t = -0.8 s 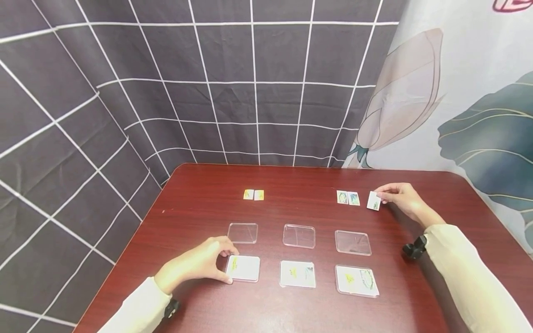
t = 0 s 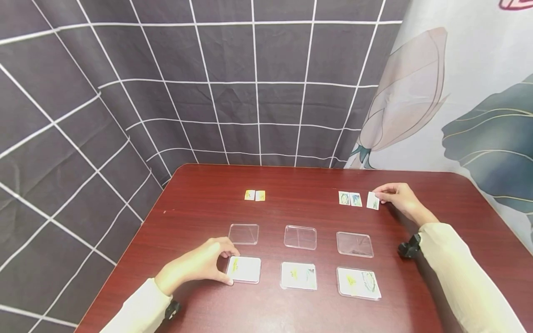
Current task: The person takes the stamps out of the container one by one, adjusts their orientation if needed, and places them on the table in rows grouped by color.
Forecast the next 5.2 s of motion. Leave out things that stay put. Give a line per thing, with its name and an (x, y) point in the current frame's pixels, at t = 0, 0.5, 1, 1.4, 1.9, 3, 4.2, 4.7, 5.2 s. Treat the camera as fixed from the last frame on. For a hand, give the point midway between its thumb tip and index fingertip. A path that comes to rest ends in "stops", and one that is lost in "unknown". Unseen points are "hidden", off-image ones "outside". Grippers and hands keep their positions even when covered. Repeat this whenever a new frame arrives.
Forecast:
right hand: (380, 194) (377, 194) (375, 195) (375, 195) (375, 196) (376, 190) (370, 190) (366, 190) (361, 192)

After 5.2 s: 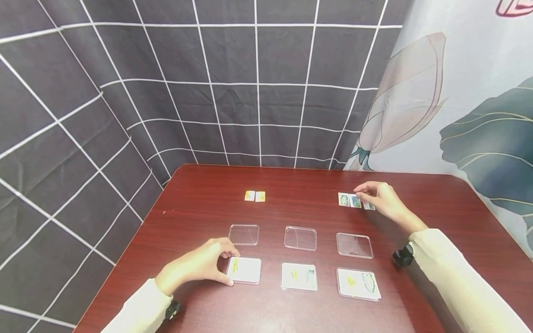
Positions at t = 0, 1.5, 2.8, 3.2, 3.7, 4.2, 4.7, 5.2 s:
right hand: (361, 193) (346, 199) (334, 216) (328, 219) (321, 222) (314, 223) (305, 225) (296, 227)

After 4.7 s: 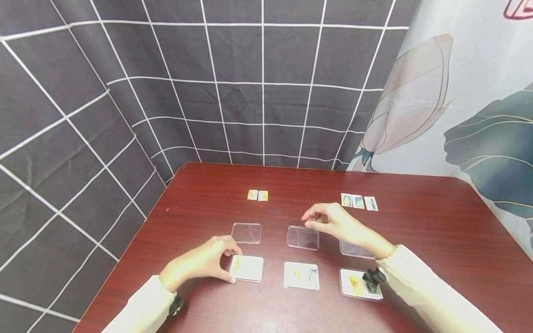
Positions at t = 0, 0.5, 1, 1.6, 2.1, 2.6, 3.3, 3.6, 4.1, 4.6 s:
right hand: (308, 224) (299, 226) (289, 229) (278, 234) (270, 238) (263, 245) (254, 254) (250, 256) (247, 260) (245, 264)

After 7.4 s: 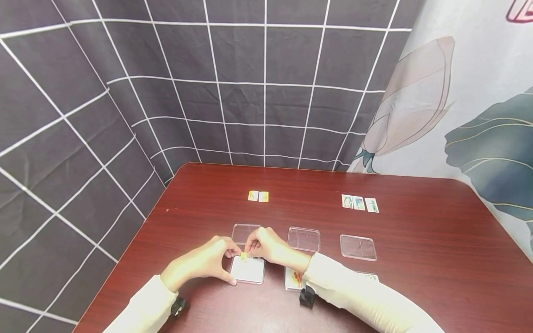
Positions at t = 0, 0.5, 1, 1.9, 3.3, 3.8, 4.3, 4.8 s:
yellow and white stamp: (245, 259) (248, 256) (253, 251) (269, 235) (274, 227) (275, 224) (277, 221) (279, 218)
right hand: (251, 256) (252, 253) (258, 245) (274, 230) (279, 221) (279, 219) (282, 215) (284, 212)

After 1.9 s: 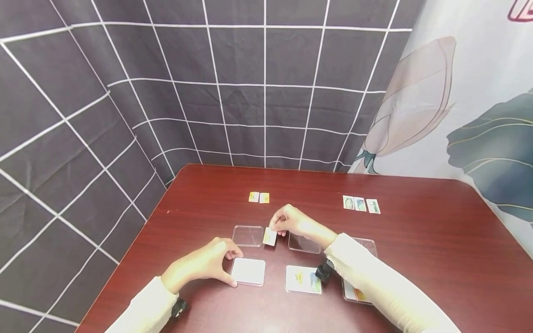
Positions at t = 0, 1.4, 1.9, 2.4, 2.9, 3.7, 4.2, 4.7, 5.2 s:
yellow and white stamp: (270, 237) (274, 229) (275, 226) (278, 222) (280, 219) (280, 215) (281, 212) (281, 209) (281, 205)
right hand: (274, 231) (279, 223) (280, 220) (283, 216) (284, 214) (286, 209) (286, 206) (286, 203) (286, 200)

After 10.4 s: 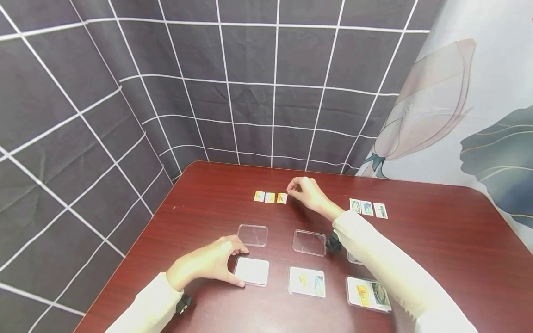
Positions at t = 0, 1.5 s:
left hand: (248, 272) (303, 278)
right hand: (293, 192) (322, 243)

